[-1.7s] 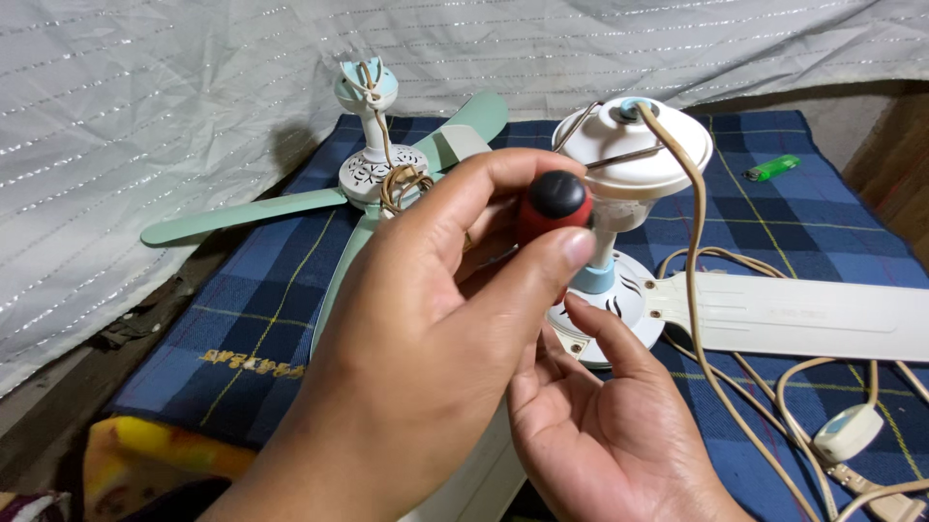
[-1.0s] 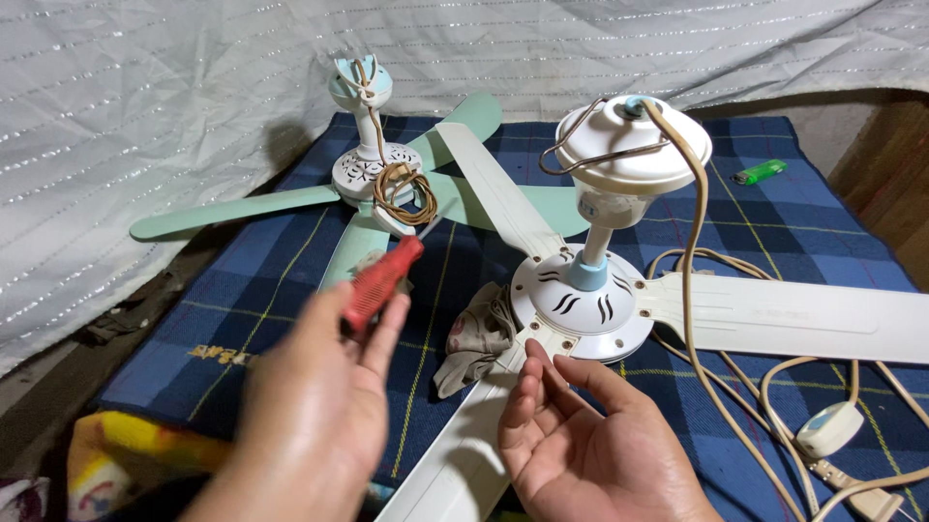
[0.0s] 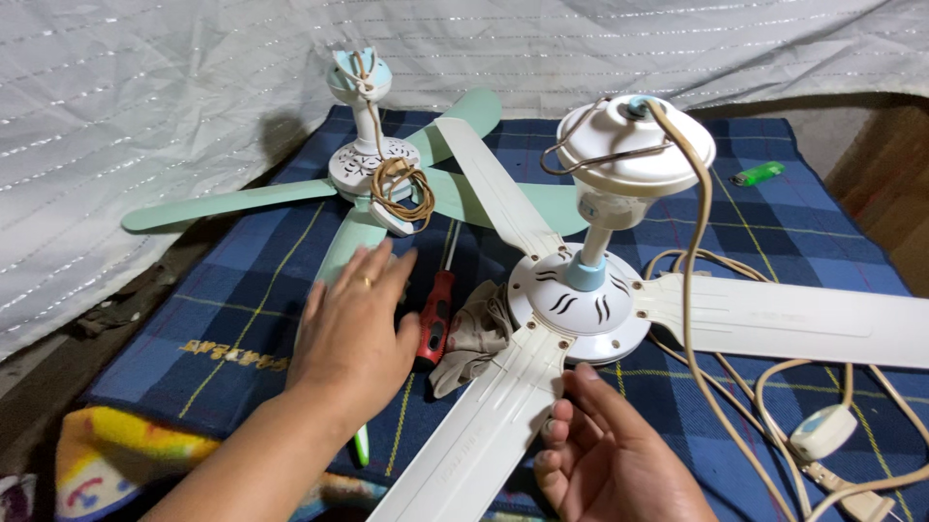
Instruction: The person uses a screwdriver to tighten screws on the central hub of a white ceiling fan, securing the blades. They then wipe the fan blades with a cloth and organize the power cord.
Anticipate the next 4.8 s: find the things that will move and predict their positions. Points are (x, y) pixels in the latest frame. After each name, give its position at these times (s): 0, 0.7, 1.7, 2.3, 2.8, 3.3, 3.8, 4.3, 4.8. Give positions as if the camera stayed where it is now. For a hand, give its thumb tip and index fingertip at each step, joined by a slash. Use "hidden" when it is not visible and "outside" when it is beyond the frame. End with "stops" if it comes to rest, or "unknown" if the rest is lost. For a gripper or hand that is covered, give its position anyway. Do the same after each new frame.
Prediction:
small beige cloth: (387, 285) (402, 312) (526, 436) (638, 504) (541, 422) (540, 426) (483, 363) (524, 365) (482, 287)
small tan rag: hidden hidden (712, 333) (712, 333) (712, 333) (705, 366) (626, 358) (607, 408) (607, 408)
beige power cord with switch and plug: (758, 384) (758, 384) (738, 353) (783, 412) (773, 450) (729, 456) (675, 408) (707, 398) (700, 400)
white three-blade ceiling fan: (579, 294) (585, 301) (617, 298) stops
left hand: (406, 317)/(406, 250) (393, 298)/(391, 293) (481, 368)/(493, 385) (612, 415)/(611, 428) (511, 346)/(513, 357) (518, 335)/(523, 353) (462, 291)/(471, 296) (509, 297)/(512, 300) (456, 237)/(469, 236)
right hand: (589, 374)/(566, 392) (543, 397)/(545, 415) (734, 356)/(755, 324) (617, 373)/(592, 362) (718, 442)/(729, 377) (767, 249)/(720, 275) (704, 269)/(677, 263) (741, 233)/(845, 206) (513, 464)/(520, 464)

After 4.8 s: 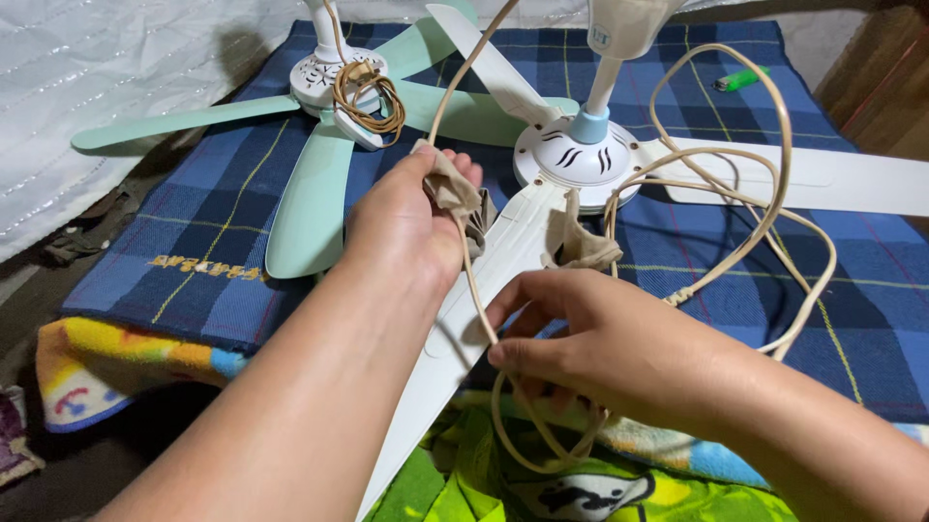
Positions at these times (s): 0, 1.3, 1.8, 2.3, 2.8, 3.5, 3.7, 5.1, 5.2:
small beige cloth: (450, 186) (553, 262) (361, 176) (537, 258) (437, 202) (621, 311) (542, 260) (443, 225) (395, 192)
beige power cord with switch and plug: (660, 283) (708, 226) (691, 234) (726, 240) (700, 246) (601, 221) (619, 262) (542, 289) (521, 302)
left hand: (424, 149)/(438, 149) (522, 230)/(555, 246) (321, 166)/(347, 164) (523, 239)/(544, 229) (400, 186)/(414, 200) (626, 313)/(638, 311) (541, 251)/(562, 256) (488, 230)/(490, 206) (433, 193)/(434, 177)
right hand: (484, 348)/(491, 353) (567, 189)/(535, 239) (595, 290)/(589, 303) (556, 282)/(548, 293) (559, 309)/(548, 319) (615, 129)/(580, 129) (600, 172)/(557, 158) (595, 242)/(540, 263) (561, 304)/(524, 304)

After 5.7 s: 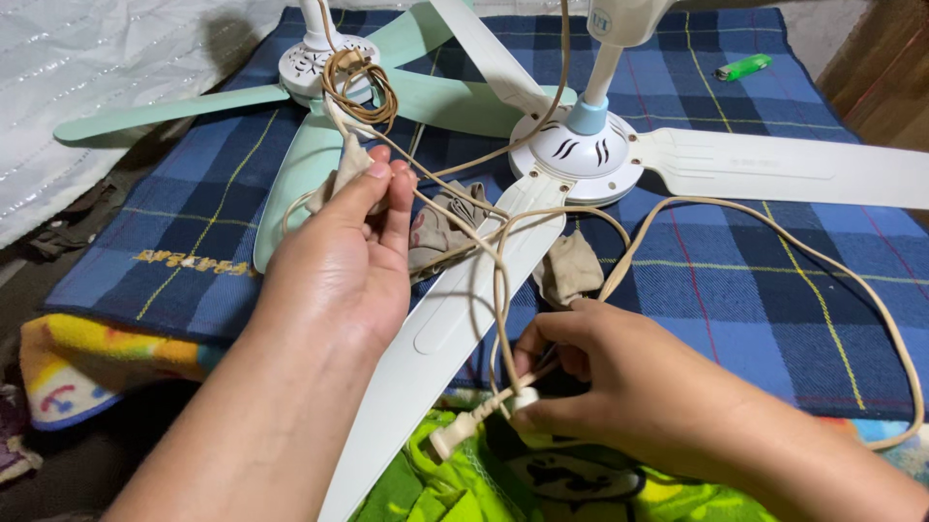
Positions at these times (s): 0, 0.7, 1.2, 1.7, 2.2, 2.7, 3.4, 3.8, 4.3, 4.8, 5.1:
small beige cloth: (348, 171) (282, 223) (343, 226) (456, 227) (504, 267) (495, 268) (483, 258) (530, 255) (504, 262) (538, 261) (586, 280)
beige power cord with switch and plug: (505, 276) (595, 217) (582, 227) (595, 223) (579, 236) (568, 251) (585, 227) (635, 224) (583, 279) (682, 265) (654, 268)
left hand: (380, 167)/(375, 156) (318, 211)/(313, 204) (365, 215)/(374, 221) (434, 235)/(466, 235) (519, 249)/(547, 256) (503, 273)/(522, 263) (460, 278)/(448, 260) (501, 277)/(516, 272) (483, 245)/(492, 269) (542, 257)/(553, 282) (564, 270)/(574, 295)
right hand: (520, 428)/(536, 388) (803, 145)/(737, 162) (650, 195)/(597, 210) (620, 189)/(575, 254) (525, 313)/(538, 354) (584, 288)/(538, 264) (602, 244)/(630, 194) (628, 204)/(613, 209) (610, 332)/(612, 349) (744, 125)/(659, 104) (656, 185)/(602, 152)

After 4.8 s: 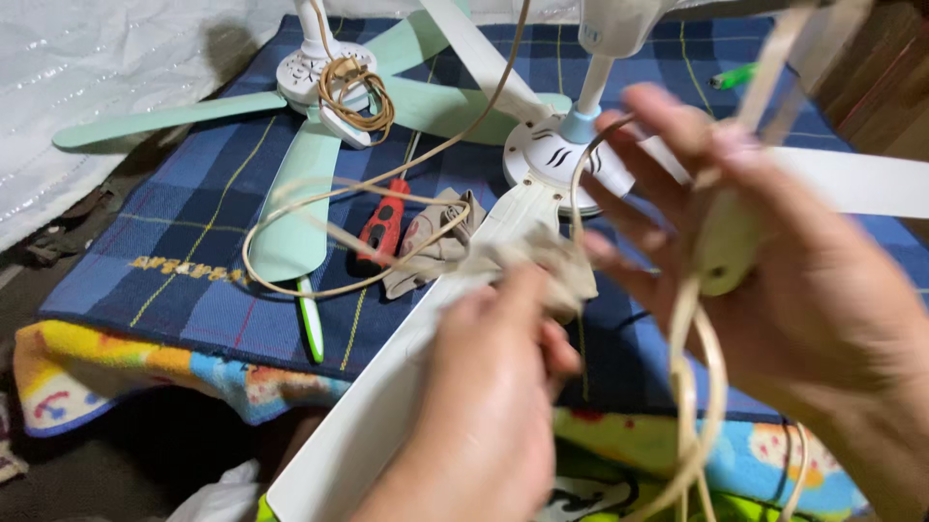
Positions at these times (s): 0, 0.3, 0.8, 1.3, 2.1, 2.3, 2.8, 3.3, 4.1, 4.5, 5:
small beige cloth: (531, 268) (580, 288) (515, 232) (444, 234) (421, 238) (419, 243) (562, 271) (499, 265) (390, 224) (414, 256) (495, 278)
beige power cord with switch and plug: (675, 276) (647, 277) (571, 286) (711, 273) (604, 302) (615, 303) (628, 275) (585, 281) (665, 307) (709, 271) (599, 290)
left hand: (535, 264)/(546, 289) (558, 278)/(567, 302) (500, 230)/(507, 258) (424, 236)/(436, 242) (394, 223)/(405, 226) (385, 231)/(397, 233) (552, 271)/(567, 271) (474, 256)/(490, 269) (359, 219)/(365, 227) (395, 255)/(408, 260) (477, 255)/(491, 275)
right hand: (738, 137)/(653, 113) (650, 195)/(597, 160) (552, 337)/(533, 322) (756, 155)/(672, 136) (583, 338)/(567, 347) (612, 321)/(601, 383) (592, 200)/(546, 218) (543, 251)/(567, 298) (718, 276)/(691, 294) (789, 189)/(743, 216) (551, 278)/(546, 312)

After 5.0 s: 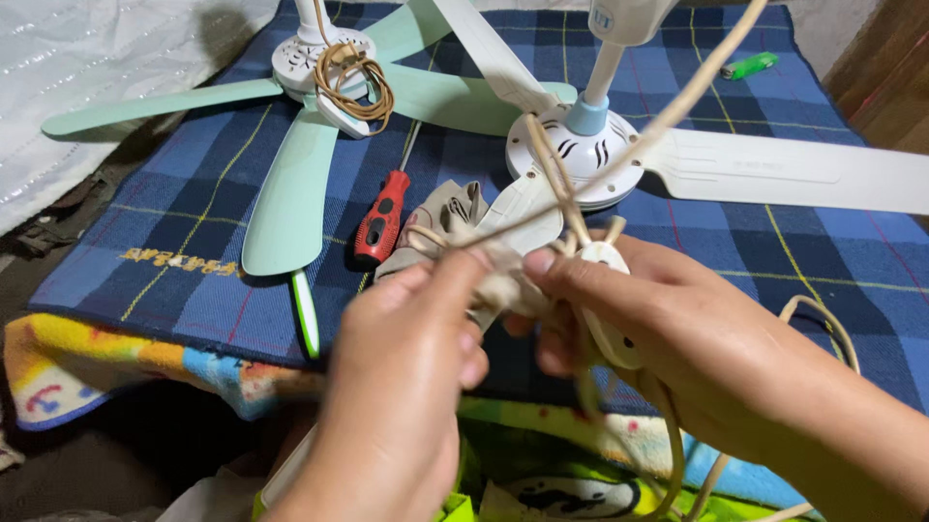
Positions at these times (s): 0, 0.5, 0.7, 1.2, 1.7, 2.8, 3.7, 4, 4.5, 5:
small beige cloth: (496, 278) (362, 231) (346, 236) (621, 310) (437, 172) (345, 214) stops
beige power cord with switch and plug: (602, 290) (571, 324) (624, 316) (651, 278) (640, 290) (719, 313) (754, 334) (691, 350) (683, 342) (693, 314)
left hand: (478, 255)/(492, 276) (343, 219)/(346, 233) (323, 227)/(331, 236) (603, 297)/(613, 323) (411, 150)/(423, 169) (564, 249)/(573, 218) (517, 229)/(539, 240) (529, 249)/(524, 249) (571, 257)/(580, 232) (627, 220)/(630, 191)
right hand: (553, 278)/(548, 313) (546, 363)/(573, 401) (637, 262)/(660, 326) (632, 210)/(572, 225) (605, 304)/(575, 317) (713, 225)/(676, 251) (804, 182)/(771, 194) (781, 156)/(745, 195) (700, 166)/(678, 170) (624, 176)/(604, 202)

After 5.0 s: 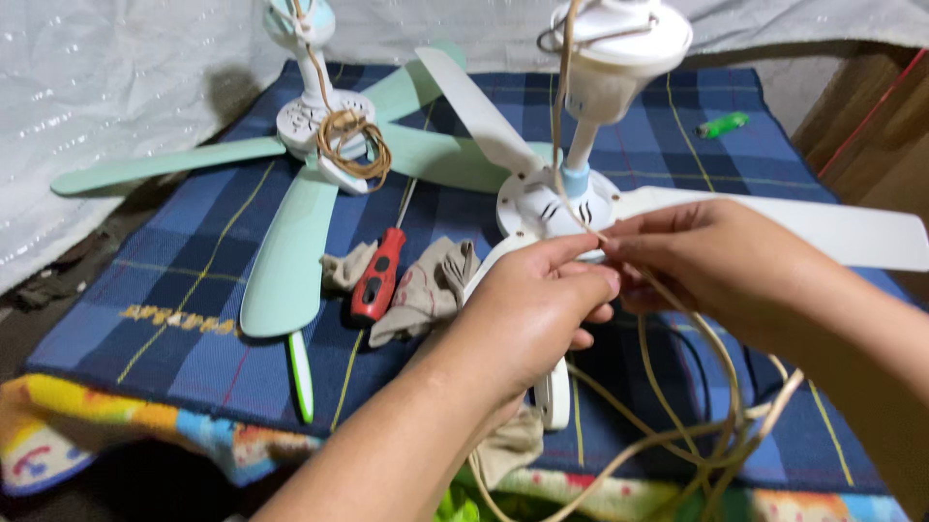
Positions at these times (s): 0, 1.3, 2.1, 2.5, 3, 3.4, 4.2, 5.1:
beige power cord with switch and plug: (682, 370) (652, 278) (621, 259) (598, 265) (608, 225) (629, 232) (622, 218) (614, 225)
left hand: (614, 279)/(618, 249) (567, 169)/(539, 141) (476, 195)/(482, 197) (532, 271)/(516, 249) (584, 306)/(578, 298) (574, 192)/(553, 179) (549, 165)/(543, 164) (560, 146)/(519, 112)
right hand: (611, 234)/(594, 256) (566, 105)/(554, 94) (587, 108)/(567, 123) (622, 171)/(604, 175) (590, 218)/(559, 240) (594, 257)/(584, 282) (643, 203)/(635, 253) (547, 81)/(532, 95)

